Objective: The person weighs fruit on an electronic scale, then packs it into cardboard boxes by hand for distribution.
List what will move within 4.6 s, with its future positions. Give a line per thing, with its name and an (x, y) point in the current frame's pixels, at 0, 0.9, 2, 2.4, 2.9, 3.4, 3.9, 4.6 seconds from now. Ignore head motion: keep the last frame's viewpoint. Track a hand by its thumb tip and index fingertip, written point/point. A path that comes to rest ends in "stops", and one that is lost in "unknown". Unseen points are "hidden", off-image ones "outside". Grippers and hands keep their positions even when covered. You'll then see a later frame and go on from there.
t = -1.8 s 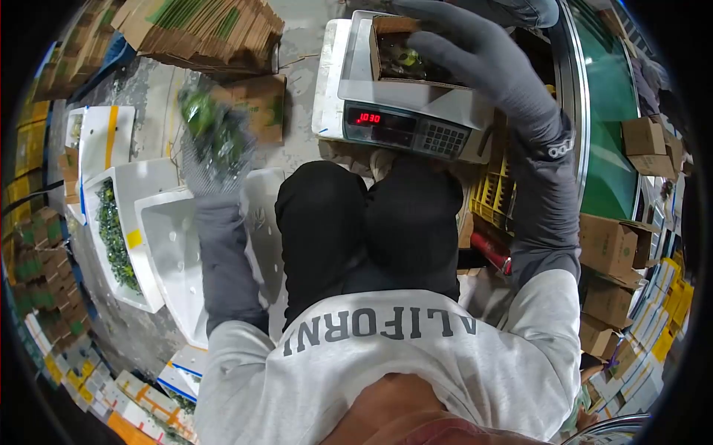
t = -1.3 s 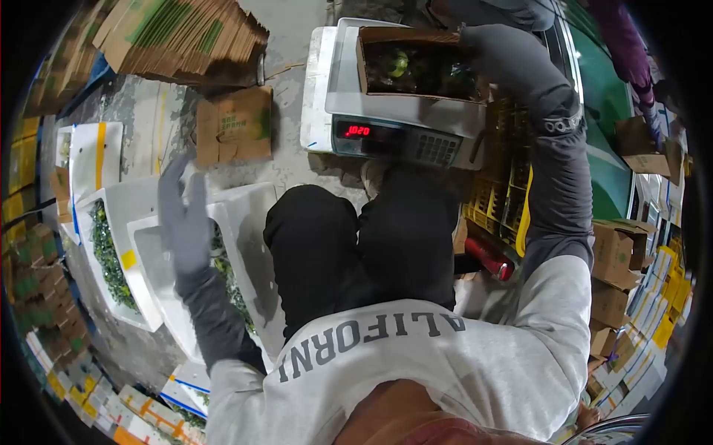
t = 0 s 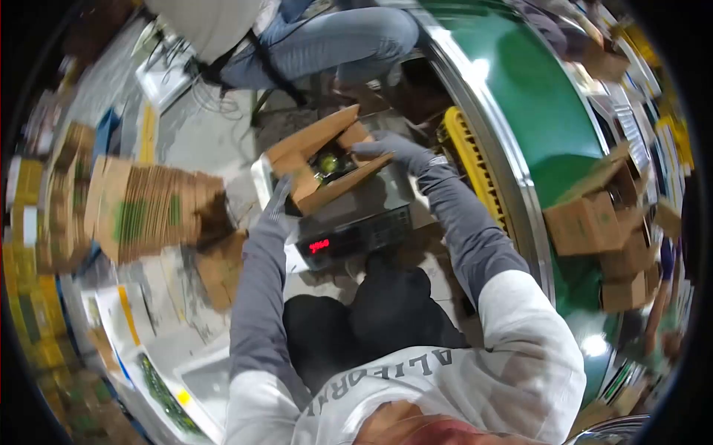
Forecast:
brown cardboard box with green print: (326, 159) (571, 156) stops
brown cardboard box with green print: (221, 270) (221, 270) (231, 267) (223, 266) (167, 318) (173, 321) (299, 199) (308, 186)
left hand: (285, 180)/(284, 171) (571, 208)/(543, 161) (226, 263)/(232, 264) (226, 262)/(228, 265) (169, 318)/(165, 318) (166, 357)/(153, 346) (271, 195)/(284, 188) (252, 159)/(238, 128)
right hand: (354, 147)/(357, 150) (409, 239)/(407, 222) (338, 201)/(327, 206) (334, 205)/(324, 207) (323, 223)/(317, 221) (273, 281)/(260, 265) (284, 224)/(285, 195) (325, 151)/(316, 133)

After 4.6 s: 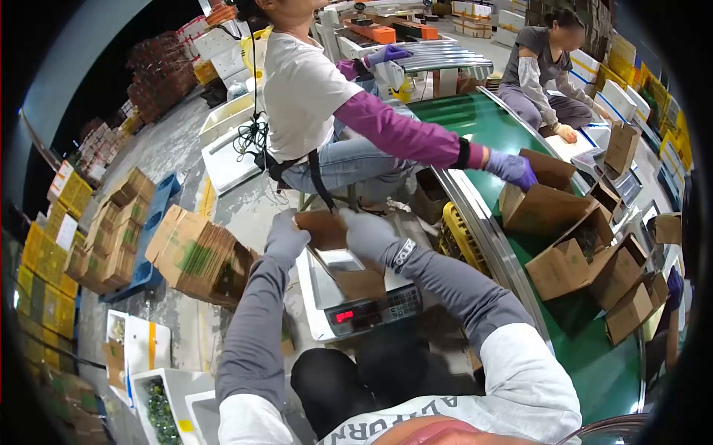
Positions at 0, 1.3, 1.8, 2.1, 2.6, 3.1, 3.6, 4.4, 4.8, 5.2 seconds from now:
brown cardboard box with green print: (340, 256) (348, 263) (332, 274) (184, 370) (222, 442) (239, 431) (237, 431) (233, 437) (213, 331) (374, 250)
bunch of plastic-wrapped limes: hidden hidden (262, 421) (259, 417) outside outside outside (249, 380) (232, 320) (393, 257)
handful of plastic-wrapped limes: hidden hidden hidden hidden hidden hidden hidden hidden outside (278, 405)
left hand: (304, 232)/(296, 211) (315, 232)/(310, 223) (261, 432)/(247, 436) (260, 399)/(253, 397) (272, 442)/(258, 443) outside outside (235, 441)/(229, 436) (171, 435)/(173, 432) (282, 402)/(276, 399)
right hand: (351, 229)/(346, 219) (332, 257)/(344, 234) (324, 256)/(325, 211) (175, 345)/(168, 311) (221, 433)/(198, 409) (233, 428)/(236, 415) (232, 425)/(233, 412) (218, 408)/(229, 416) (231, 317)/(234, 329) (364, 258)/(350, 263)

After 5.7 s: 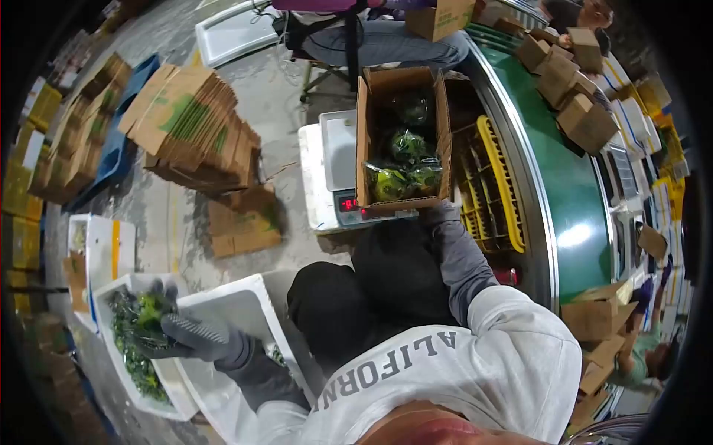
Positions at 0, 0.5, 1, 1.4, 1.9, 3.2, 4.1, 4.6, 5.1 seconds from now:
brown cardboard box with green print: (403, 139) (409, 124) (398, 132) (394, 133) (384, 134) (525, 92) (565, 135) stops
bunch of plastic-wrapped limes: (405, 150) (390, 154) (385, 142) (382, 144) (371, 146) (514, 94) hidden hidden hidden
handful of plastic-wrapped limes: (145, 317) (404, 107) (416, 138) (411, 137) hidden hidden hidden hidden hidden
left hand: (162, 319)/(130, 320) (379, 168)/(359, 140) (358, 142)/(351, 103) (339, 131)/(319, 110) (349, 145)/(339, 115) (486, 80)/(482, 81) (309, 101)/(309, 117) (236, 221)/(227, 231) (229, 226)/(218, 239)
right hand: (441, 151)/(416, 144) (447, 144)/(420, 134) (423, 189)/(410, 196) (456, 149)/(444, 147) (393, 138)/(387, 132) (477, 148)/(463, 149) (496, 189)/(488, 182) (472, 180)/(466, 174) (399, 167)/(392, 164)

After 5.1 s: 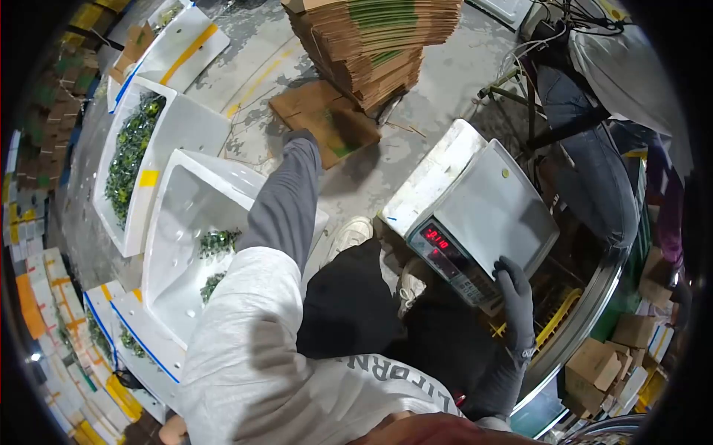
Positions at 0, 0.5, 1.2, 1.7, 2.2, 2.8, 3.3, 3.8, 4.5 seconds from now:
brown cardboard box with green print: (325, 121) (333, 100) (341, 89) (347, 104) (534, 257) (530, 274) (538, 311) (525, 288) (497, 255)
flattened brown cardboard boxes: hidden hidden (328, 112) (336, 152) (318, 132) stops
left hand: (315, 129)/(294, 127) (348, 97)/(338, 101) (345, 103)/(337, 106) (293, 103)/(303, 105) (549, 224)/(535, 177) (538, 211)/(545, 153) (528, 229)/(530, 212) (530, 214)/(534, 185) (296, 242)/(258, 209)
right hand: (503, 274)/(501, 260) (380, 145)/(396, 121) (386, 98)/(388, 89) (406, 127)/(405, 120) (511, 322)/(524, 312) (542, 250)/(551, 229) (572, 262)/(592, 240) (549, 255)/(553, 223) (504, 237)/(553, 210)

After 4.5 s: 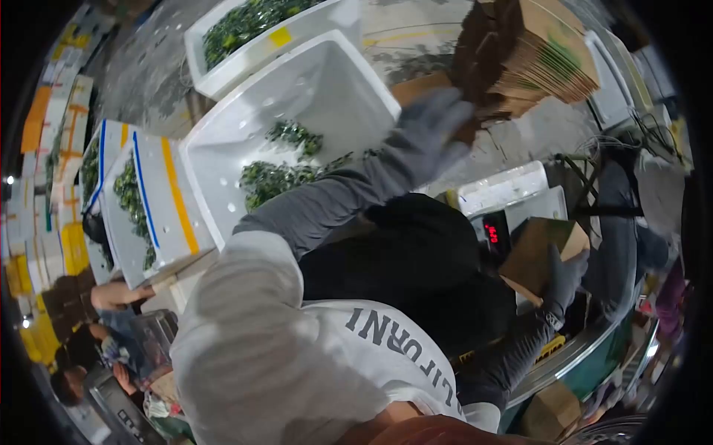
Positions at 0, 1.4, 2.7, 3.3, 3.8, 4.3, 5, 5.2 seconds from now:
brown cardboard box with green print: (543, 258) (306, 115) (592, 290) (559, 269) (581, 296) (577, 278) (583, 282) (583, 282)
bunch of plastic-wrapped limes: (295, 150) (289, 150) (599, 288) (552, 270) (559, 290) (566, 262) (567, 273) (567, 273)
plastic-wrapped green limes: hidden hidden (306, 159) (490, 128) (566, 257) (539, 261) (546, 264) (577, 273)
left hand: (461, 147)/(467, 105) (289, 130)/(298, 126) (321, 161)/(321, 145) (560, 251)/(616, 228) (568, 286)/(591, 251) (562, 236)/(586, 241) (571, 246)/(592, 237) (583, 260)/(608, 243)
right hand: (554, 245)/(588, 248) (318, 105)/(329, 102) (576, 222)/(557, 200) (555, 309)/(557, 278) (549, 321)/(558, 289) (527, 291)/(522, 272) (572, 288)/(576, 283) (600, 296)/(612, 289)

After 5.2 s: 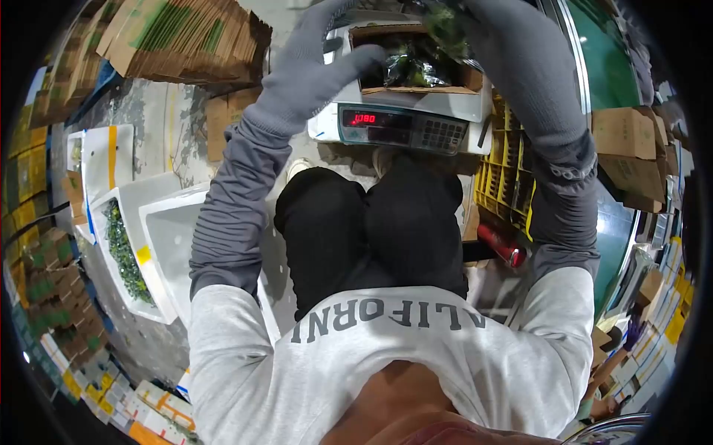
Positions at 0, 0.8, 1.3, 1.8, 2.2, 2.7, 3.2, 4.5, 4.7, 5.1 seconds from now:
brown cardboard box with green print: (414, 59) (414, 59) (409, 39) (405, 43) (413, 57) (411, 58) (405, 46) (626, 206) stops
bunch of plastic-wrapped limes: (410, 67) (410, 67) (415, 53) (402, 60) (414, 63) (403, 59) (405, 55) hidden hidden hidden
plastic-wrapped green limes: (446, 28) (238, 260) hidden hidden hidden hidden hidden hidden hidden hidden
left hand: (372, 49)/outside (202, 192)/(181, 177) (385, 37)/(396, 26) (382, 59)/(384, 51) (387, 38)/(389, 19) (296, 65)/(297, 50) (379, 43)/(370, 31) (584, 130)/(561, 97) (322, 52)/(319, 48) (271, 130)/(267, 136)
right hand: (457, 25)/outside (453, 52)/(443, 36) (433, 52)/(430, 46) (422, 54)/(421, 51) (445, 46)/(441, 33) (505, 95)/(499, 89) (430, 62)/(435, 54) (522, 171)/(494, 158) (510, 148)/(479, 139) (466, 91)/(431, 92)

